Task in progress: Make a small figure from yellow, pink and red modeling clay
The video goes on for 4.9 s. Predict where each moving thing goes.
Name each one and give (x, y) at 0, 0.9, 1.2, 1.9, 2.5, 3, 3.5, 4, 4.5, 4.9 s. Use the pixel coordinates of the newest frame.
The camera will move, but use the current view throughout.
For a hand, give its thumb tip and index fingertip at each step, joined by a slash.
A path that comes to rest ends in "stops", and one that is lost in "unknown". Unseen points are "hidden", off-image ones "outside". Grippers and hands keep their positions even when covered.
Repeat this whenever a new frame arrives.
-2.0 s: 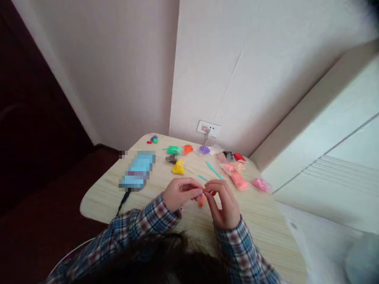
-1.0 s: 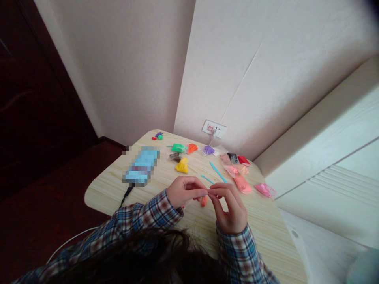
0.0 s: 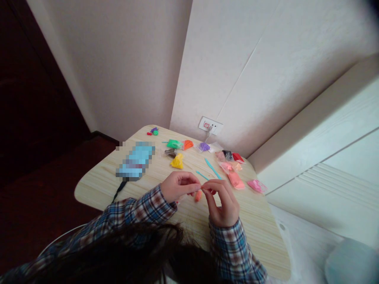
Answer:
left hand: (205, 188)/(199, 188) (204, 189)/(199, 188) (203, 185)/(198, 186) (200, 184)/(196, 181) (199, 181)/(195, 180) (200, 180)/(196, 180) (199, 181)/(197, 180) (201, 185)/(200, 185) (190, 177)/(191, 180) (186, 182)/(189, 183)
right hand: (206, 189)/(202, 189) (210, 189)/(206, 189) (220, 187)/(217, 185) (209, 183)/(209, 185) (207, 183)/(209, 186) (205, 184)/(205, 186) (207, 182)/(201, 183) (203, 185)/(200, 184) (214, 184)/(212, 186) (217, 182)/(218, 179)

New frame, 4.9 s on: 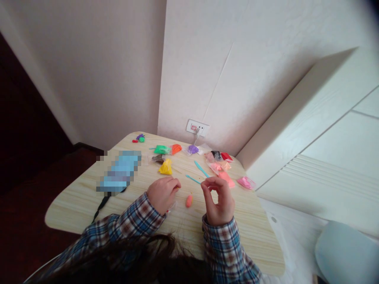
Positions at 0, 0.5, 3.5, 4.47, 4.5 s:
yellow and pink clay figure: (189, 201) (189, 201) (192, 197) (187, 182) (187, 183)
left hand: (176, 188)/(180, 189) (174, 189)/(180, 190) (190, 196)/(191, 181) (188, 193)/(187, 177) (188, 193)/(187, 177)
right hand: (206, 185)/(206, 182) (208, 184)/(213, 177) (211, 272)/(202, 243) (198, 180)/(201, 171) (197, 181)/(201, 172)

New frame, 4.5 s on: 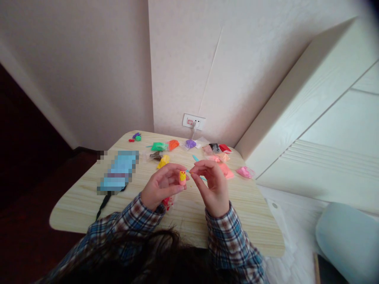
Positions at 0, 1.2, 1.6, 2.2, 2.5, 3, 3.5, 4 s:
yellow and pink clay figure: (182, 177) (185, 179) (185, 180) (186, 182) (185, 185) (184, 188) stops
left hand: (185, 187)/(183, 172) (185, 181)/(190, 173) (186, 182)/(190, 174) (187, 182)/(192, 176) (185, 184)/(193, 180) (184, 186)/(194, 185) stops
right hand: (193, 175)/(196, 166) (193, 182)/(195, 181) (194, 181)/(193, 183) (190, 180)/(195, 176) (188, 184)/(194, 174) (189, 189)/(189, 179) stops

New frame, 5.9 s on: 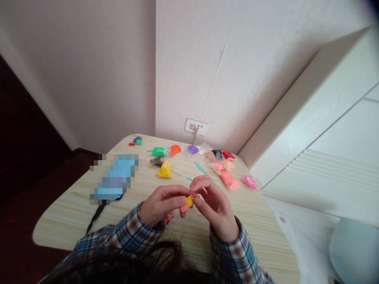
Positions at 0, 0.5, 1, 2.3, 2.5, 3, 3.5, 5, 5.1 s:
yellow and pink clay figure: (188, 203) (188, 202) (188, 202) (179, 188) (179, 188) (180, 189) (182, 190) (183, 192) (183, 193)
left hand: (191, 200)/(198, 198) (190, 200)/(198, 198) (191, 200)/(198, 197) (180, 186)/(182, 180) (180, 186)/(181, 180) (182, 188)/(183, 182) (184, 191)/(184, 185) (185, 193)/(186, 186) (186, 193)/(186, 185)
right hand: (193, 198)/(193, 193) (193, 198)/(192, 194) (194, 198)/(194, 195) (195, 187)/(197, 191) (197, 186)/(200, 186) (197, 187)/(200, 182) (201, 185)/(201, 183) (201, 185)/(202, 192) (196, 188)/(199, 190)

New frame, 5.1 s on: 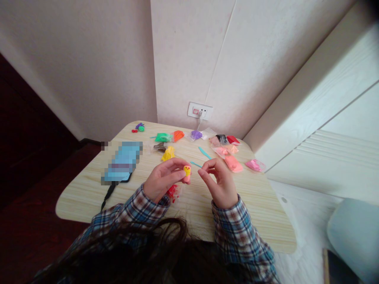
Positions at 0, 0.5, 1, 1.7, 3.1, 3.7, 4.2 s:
yellow and pink clay figure: (187, 174) (187, 174) (188, 174) (192, 179) stops
left hand: (189, 173)/(189, 167) (189, 173)/(189, 167) (190, 174)/(190, 168) (194, 181)/(196, 175) (194, 182)/(196, 176) (195, 182)/(195, 177) (194, 185)/(198, 179)
right hand: (199, 169)/(202, 172) (204, 169)/(204, 177) (203, 172)/(200, 176) (205, 173)/(202, 180) (200, 180)/(197, 179) (200, 180)/(196, 179) (198, 181)/(200, 173)

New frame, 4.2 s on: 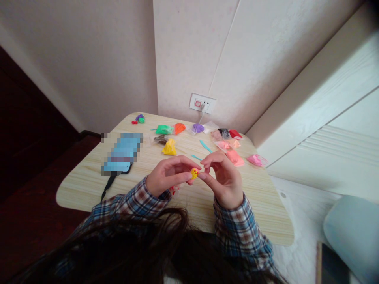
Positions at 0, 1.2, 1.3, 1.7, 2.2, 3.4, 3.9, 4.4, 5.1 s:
left hand: (195, 176)/(200, 171) (192, 175)/(195, 165) (191, 175)/(194, 165) (192, 175)/(192, 171) (192, 174)/(193, 175) (192, 170)/(190, 168) (192, 172)/(191, 168) (191, 172)/(196, 172) (192, 174)/(191, 167)
right hand: (199, 173)/(201, 165) (191, 184)/(194, 164) (189, 183)/(193, 164) (188, 182)/(190, 164) (186, 183)/(188, 166) (189, 183)/(190, 165) (190, 182)/(192, 164) (188, 184)/(191, 165) (195, 179)/(195, 170)

